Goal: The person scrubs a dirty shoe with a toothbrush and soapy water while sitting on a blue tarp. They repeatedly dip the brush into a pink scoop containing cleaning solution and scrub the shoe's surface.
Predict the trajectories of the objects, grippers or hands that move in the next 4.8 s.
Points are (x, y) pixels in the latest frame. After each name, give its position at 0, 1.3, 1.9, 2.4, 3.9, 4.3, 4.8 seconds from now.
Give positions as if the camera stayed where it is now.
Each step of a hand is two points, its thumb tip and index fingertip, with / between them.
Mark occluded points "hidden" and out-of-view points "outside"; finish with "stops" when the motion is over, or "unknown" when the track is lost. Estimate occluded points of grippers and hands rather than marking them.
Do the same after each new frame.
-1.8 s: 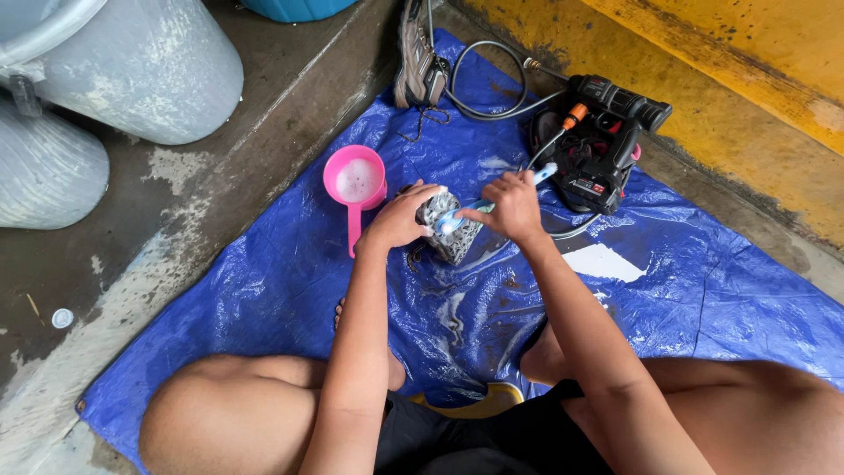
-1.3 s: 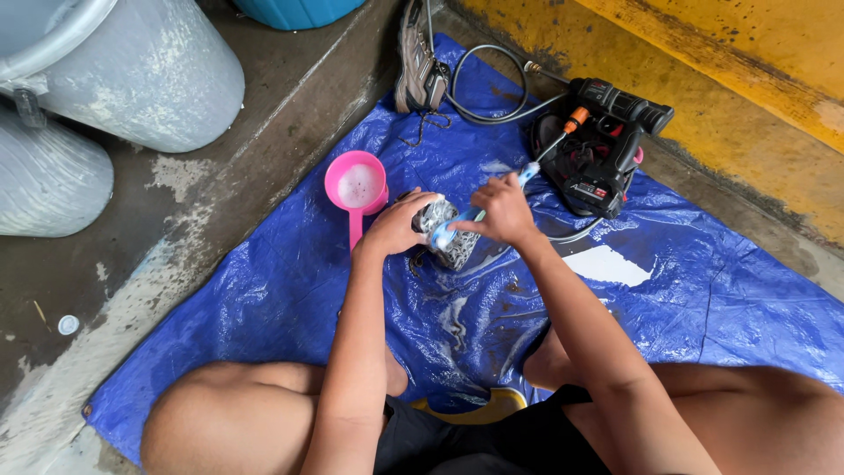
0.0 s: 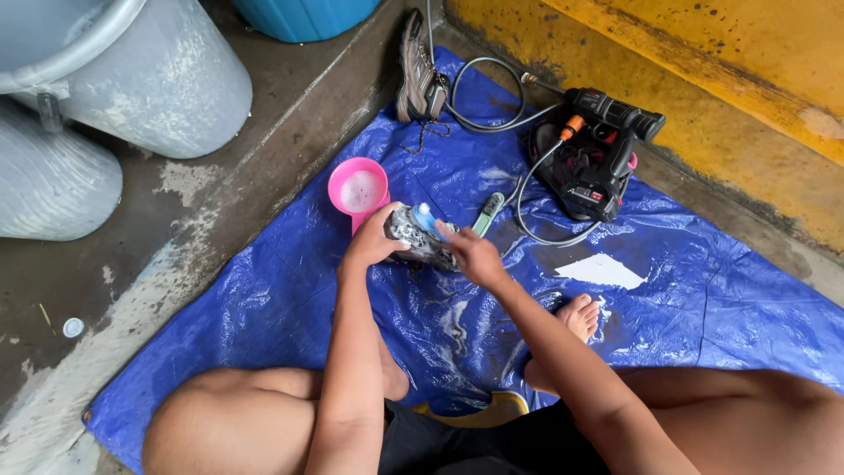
soapy brown hiking shoe: (418, 241) (439, 233) (423, 214) stops
blue long-handled scrub brush: (451, 237) (446, 235) (434, 233) (433, 243) stops
left hand: (409, 248)/(404, 202) (427, 257)/(420, 209) (420, 239)/(414, 191) (411, 237)/(404, 191) (422, 229)/(416, 184) (416, 228)/(409, 186) (408, 228)/(403, 186)
right hand: (442, 245)/(436, 228) (438, 243)/(434, 220) (430, 237)/(428, 213) (424, 245)/(421, 225) (430, 243)/(421, 222) (427, 252)/(419, 228) (424, 248)/(418, 228)

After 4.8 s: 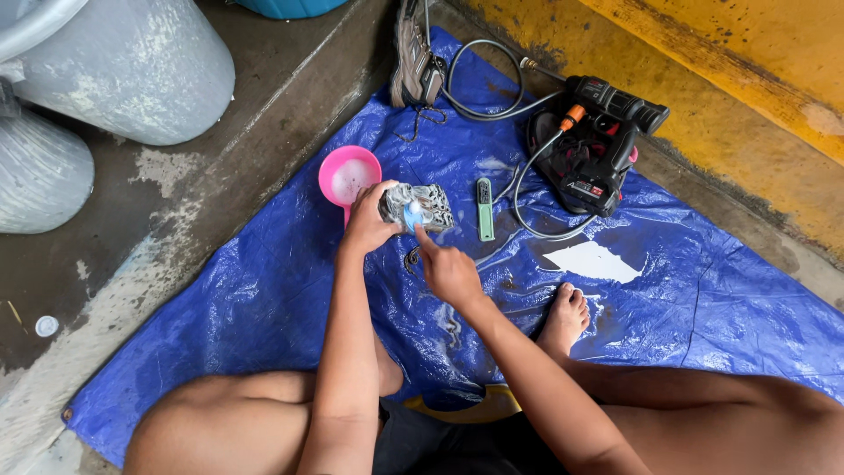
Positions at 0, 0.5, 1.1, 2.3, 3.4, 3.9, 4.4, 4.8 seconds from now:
blue long-handled scrub brush: (430, 247) (431, 245) (440, 241) (435, 225) (428, 218) (431, 211) (444, 223) (445, 230)
left hand: (405, 225)/(399, 182) (412, 231)/(398, 184) (414, 231)/(398, 184) (413, 228)/(393, 183) (418, 227)/(403, 184) (425, 228)/(400, 185) (418, 227)/(396, 179) (415, 218)/(393, 173)
right hand: (423, 249)/(416, 227) (423, 246)/(419, 224) (431, 242)/(429, 222) (426, 231)/(421, 221) (423, 224)/(410, 211) (423, 214)/(416, 202) (435, 226)/(427, 210) (435, 235)/(429, 219)

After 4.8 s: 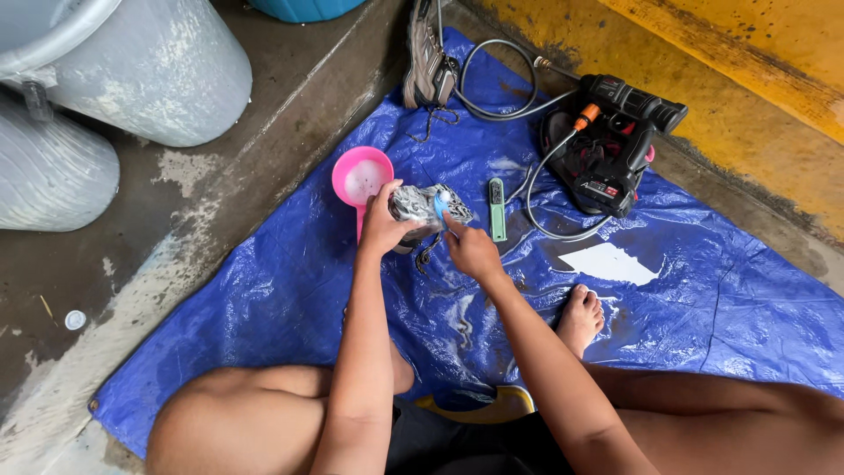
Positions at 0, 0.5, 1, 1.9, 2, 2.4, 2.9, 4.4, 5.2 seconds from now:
blue long-handled scrub brush: (455, 232) (451, 236) (453, 237) (466, 236) (453, 237) (447, 236) (450, 233) (456, 221) (472, 225)
left hand: (424, 220)/(403, 175) (426, 220)/(402, 170) (427, 217)/(402, 170) (425, 234)/(412, 171) (424, 235)/(413, 170) (419, 238)/(405, 174) (425, 234)/(413, 173) (426, 219)/(400, 180) (433, 215)/(413, 174)
right hand: (444, 236)/(439, 221) (441, 239)/(439, 221) (440, 238)/(440, 218) (453, 239)/(450, 221) (442, 239)/(438, 220) (436, 237)/(434, 222) (443, 236)/(438, 219) (451, 222)/(448, 211) (450, 213)/(456, 231)

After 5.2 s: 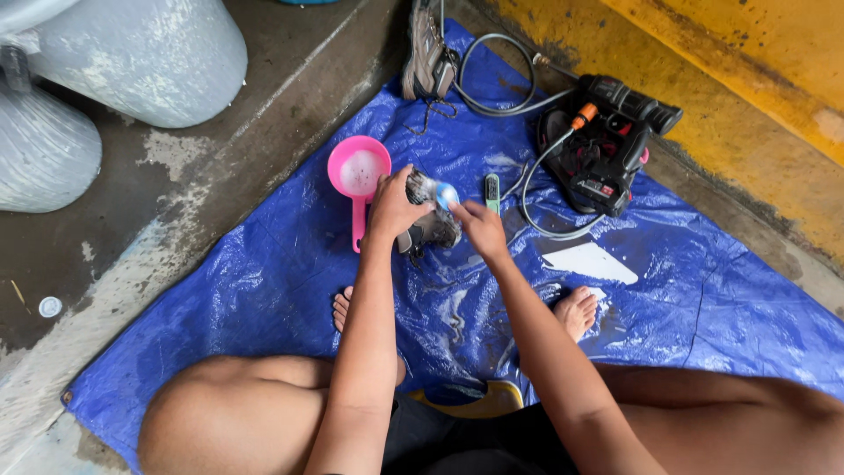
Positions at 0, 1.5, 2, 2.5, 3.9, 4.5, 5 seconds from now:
blue long-handled scrub brush: (470, 219) (500, 178) (511, 160) (509, 192) (459, 243) (466, 248) (480, 217)
left hand: (433, 208)/(412, 165) (439, 217)/(429, 173) (454, 230)/(440, 161) (428, 225)/(438, 188) (412, 213)/(412, 176) (420, 199)/(419, 176) (428, 196)/(422, 178)
right hand: (448, 206)/(453, 225) (452, 169)/(476, 165) (445, 187)/(495, 173) (458, 189)/(492, 209) (439, 227)/(443, 251) (443, 231)/(456, 245) (436, 220)/(465, 217)

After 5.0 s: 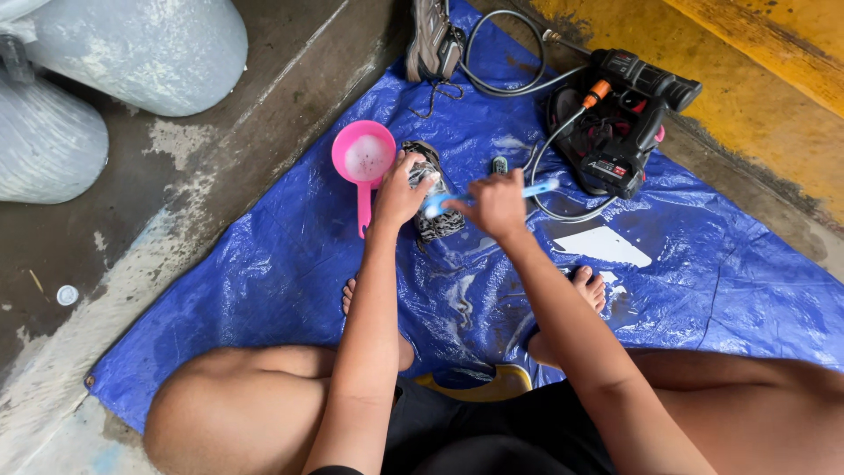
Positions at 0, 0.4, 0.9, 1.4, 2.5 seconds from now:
blue long-handled scrub brush: (489, 198) (499, 197) (500, 200) (501, 183) (504, 177)
right hand: (444, 202)/(474, 198) (462, 199)/(487, 197) (463, 202)/(488, 199) (455, 201)/(478, 190) (457, 195)/(480, 182)

